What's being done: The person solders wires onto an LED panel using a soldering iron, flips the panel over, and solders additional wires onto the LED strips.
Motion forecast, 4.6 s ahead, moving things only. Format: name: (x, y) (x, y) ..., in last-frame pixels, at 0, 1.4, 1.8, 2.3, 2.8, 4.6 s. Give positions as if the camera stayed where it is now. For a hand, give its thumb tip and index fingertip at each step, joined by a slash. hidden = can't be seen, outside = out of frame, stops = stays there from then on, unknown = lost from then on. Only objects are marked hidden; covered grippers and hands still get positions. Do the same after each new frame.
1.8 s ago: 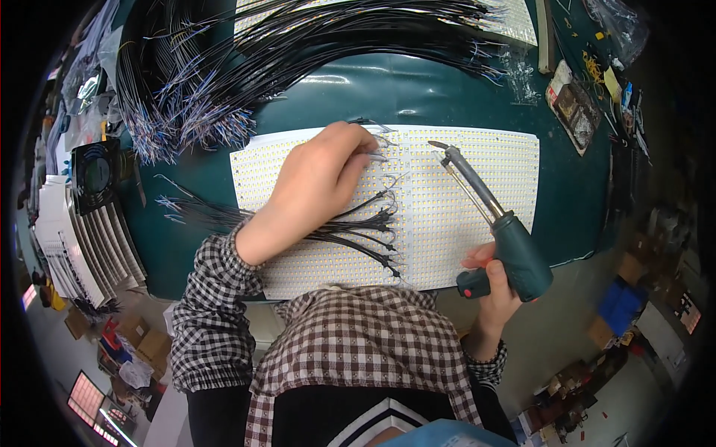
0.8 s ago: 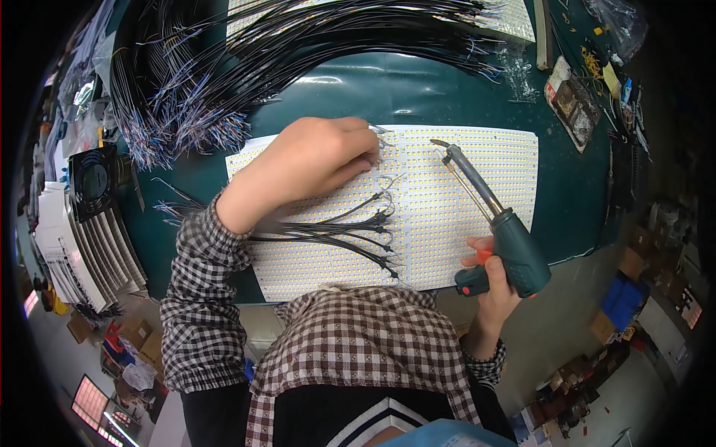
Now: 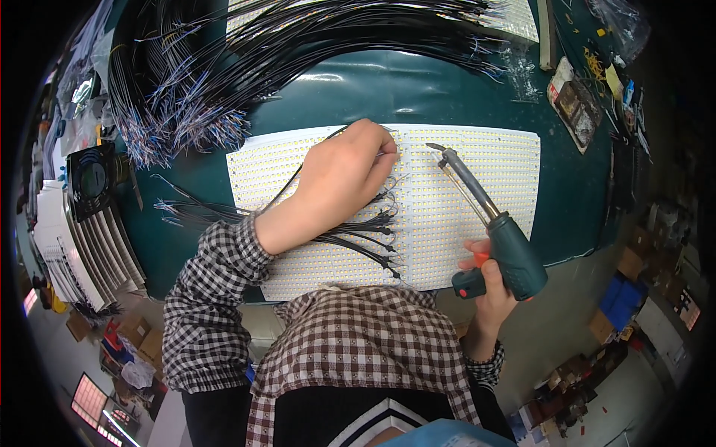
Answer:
green soldering gun: (500, 227) (475, 231) (483, 233) (497, 232) (497, 238) (477, 242)
bunch of short black wires: (241, 216) hidden hidden (257, 219) (255, 217) hidden
right hand: (482, 263)/(489, 235) (459, 267)/(464, 252) (458, 269)/(467, 254) (474, 267)/(480, 248) (477, 272)/(485, 243) (451, 276)/(460, 266)

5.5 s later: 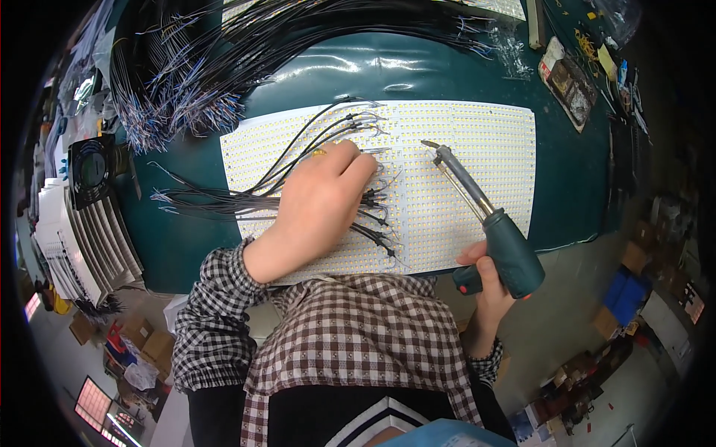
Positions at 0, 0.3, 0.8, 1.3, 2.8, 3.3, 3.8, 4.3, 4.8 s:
green soldering gun: (497, 223) (500, 225) (497, 226) (483, 233) (480, 234) (493, 231) (494, 236) (489, 240) (475, 244)
left hand: (364, 178)/(366, 172) (369, 177)/(372, 171) (381, 162)/(375, 159) (380, 164)/(374, 161) unknown
right hand: (473, 257)/(478, 244) (479, 258)/(486, 239) (473, 262)/(482, 239) (457, 269)/(468, 250) (457, 271)/(462, 261) (470, 265)/(471, 255) (473, 269)/(481, 244) (465, 275)/(477, 245) (450, 280)/(458, 268)

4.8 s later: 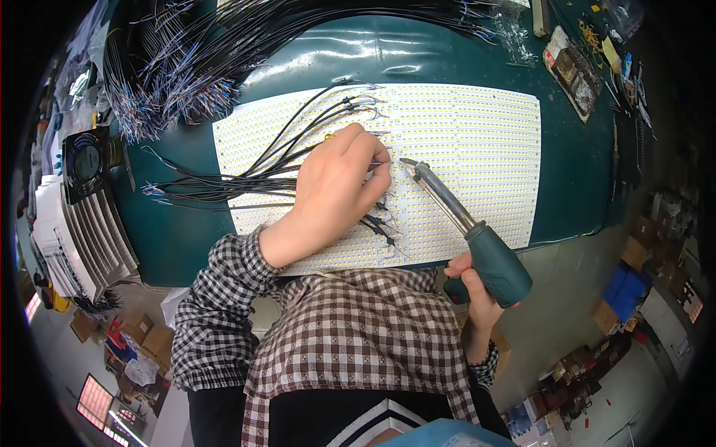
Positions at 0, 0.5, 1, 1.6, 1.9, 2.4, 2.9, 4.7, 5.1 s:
green soldering gun: (479, 235) (473, 235) (474, 236) (488, 233) (496, 233) (506, 236) (497, 242) (486, 249) (488, 250)
left hand: (380, 165)/(377, 161) (380, 166)/(377, 160) (382, 166)/(377, 159) (369, 188)/(371, 179) (368, 179)/(374, 170) (369, 179)/(376, 173) (379, 176)/(377, 167) unknown
right hand: (453, 272)/(461, 259) (458, 269)/(457, 258) (456, 269)/(457, 261) (465, 268)/(470, 253) (473, 266)/(479, 250) (490, 270)/(489, 240) (482, 279)/(477, 251) (467, 286)/(464, 273) (470, 286)/(466, 271)

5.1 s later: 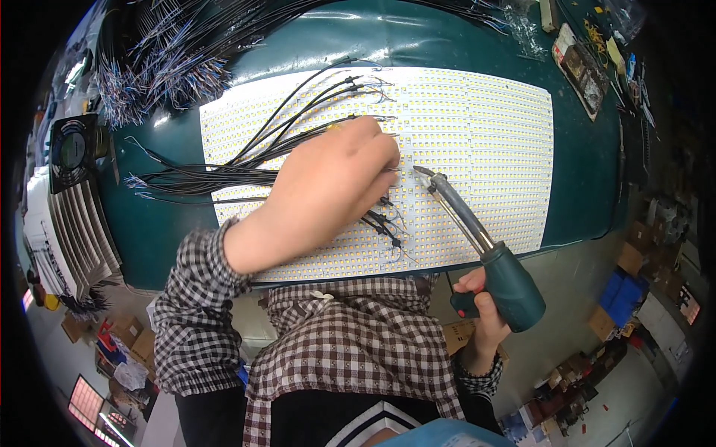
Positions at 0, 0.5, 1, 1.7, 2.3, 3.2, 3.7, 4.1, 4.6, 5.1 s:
green soldering gun: (496, 256) (500, 256) (500, 255) (503, 255) (490, 260) (477, 256) (482, 257) (491, 258) stops
left hand: (378, 183)/(380, 170) (358, 183)/(370, 172) (365, 185)/(361, 177) (377, 186)/(375, 174) stops
right hand: (477, 296)/(472, 279) (483, 296)/(474, 274) (484, 294)/(480, 260) (485, 293)/(487, 252) (475, 297)/(471, 266) (458, 291)/(459, 278) (461, 295)/(460, 280) (471, 295)/(467, 278) (474, 295)/(471, 273) (475, 293)/(474, 263)

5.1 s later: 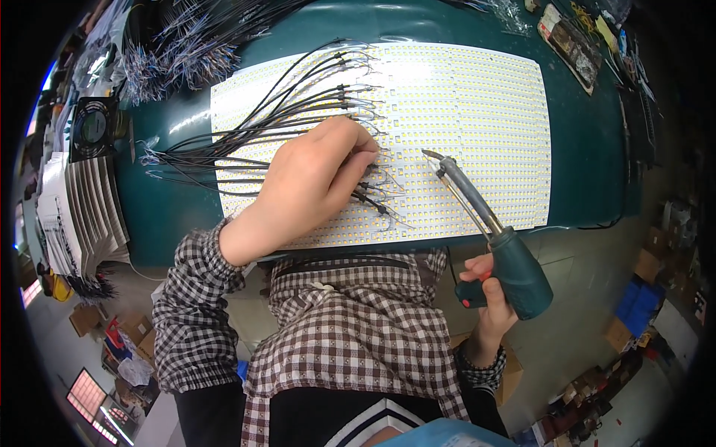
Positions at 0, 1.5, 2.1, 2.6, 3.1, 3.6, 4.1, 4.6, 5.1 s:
green soldering gun: (505, 241) (491, 251) (487, 249) (490, 248) (501, 244) (509, 245) (509, 244) (499, 245) (493, 247)
left hand: (369, 160)/(364, 154) (382, 170)/(377, 164) (383, 169)/(377, 162) unknown
right hand: (487, 281)/(485, 252) (471, 291)/(468, 277) (466, 286)/(467, 277) (469, 288)/(468, 276) (485, 283)/(479, 262) (490, 284)/(487, 252) (490, 281)/(491, 248) (482, 284)/(483, 251) (473, 288)/(472, 268)

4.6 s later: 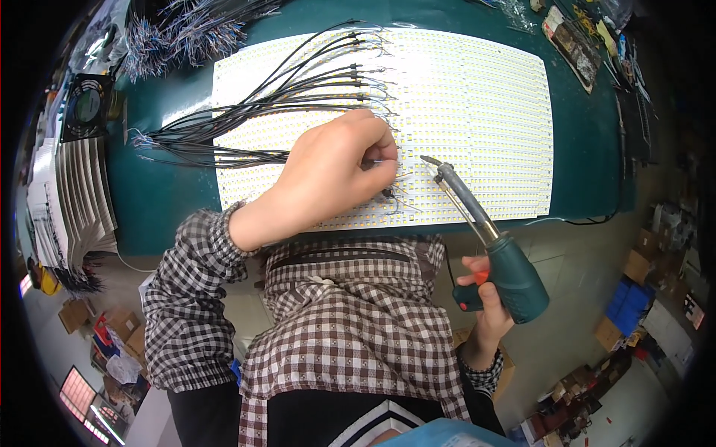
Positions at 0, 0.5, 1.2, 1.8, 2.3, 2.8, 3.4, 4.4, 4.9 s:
green soldering gun: (501, 246) (495, 248) (491, 246) (496, 249) (499, 246) (507, 246) (510, 247) (496, 255) (488, 253)
left hand: (383, 165)/(381, 155) (388, 164)/(384, 156) (387, 164)/(384, 153) (388, 162)/(385, 152) (389, 171)/(384, 157) (366, 186)/(376, 168) (375, 180)/(381, 162) (383, 171)/(379, 163) (386, 172)/(384, 166)
right hand: (485, 285)/(484, 251) (475, 288)/(474, 269) (473, 285)/(470, 273) (474, 286)/(471, 272) (481, 286)/(476, 262) (490, 283)/(489, 250) (492, 282)/(491, 255) (479, 291)/(478, 262) (464, 291)/(469, 276)

